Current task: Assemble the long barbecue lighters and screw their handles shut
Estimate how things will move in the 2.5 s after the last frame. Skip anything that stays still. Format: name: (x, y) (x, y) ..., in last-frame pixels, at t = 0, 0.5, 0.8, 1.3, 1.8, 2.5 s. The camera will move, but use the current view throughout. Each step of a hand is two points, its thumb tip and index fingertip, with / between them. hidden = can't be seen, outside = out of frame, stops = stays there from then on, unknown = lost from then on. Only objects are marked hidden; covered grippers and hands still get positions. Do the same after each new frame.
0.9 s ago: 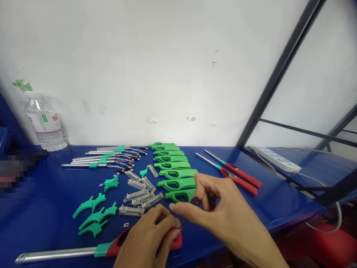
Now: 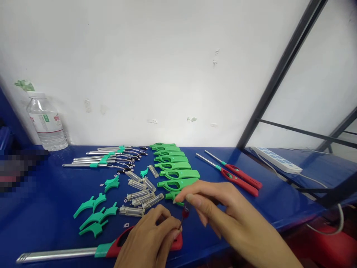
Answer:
left hand: (174, 227)/(180, 238) (172, 227)/(181, 231) (170, 227)/(181, 234) (167, 231)/(180, 233) (169, 228)/(180, 234) (169, 228)/(180, 235)
right hand: (185, 193)/(177, 207) (169, 202)/(189, 212) (177, 205)/(180, 210) (179, 210)/(179, 214) (175, 209)/(187, 213) (171, 209)/(179, 213)

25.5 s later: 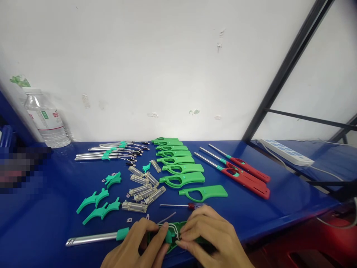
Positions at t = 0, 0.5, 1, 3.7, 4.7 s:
green handle base half: (178, 235) (179, 236) (179, 237) (174, 241) (174, 241)
clear gas tank: (155, 195) (155, 195) (155, 195) (144, 194) (140, 197)
small metal valve lever: (129, 220) (129, 220) hidden (128, 193) (136, 192)
right hand: (176, 241)/(182, 245) (176, 248)/(184, 252) (176, 247)/(184, 251) (161, 192)/(155, 190) (135, 210)/(140, 206)

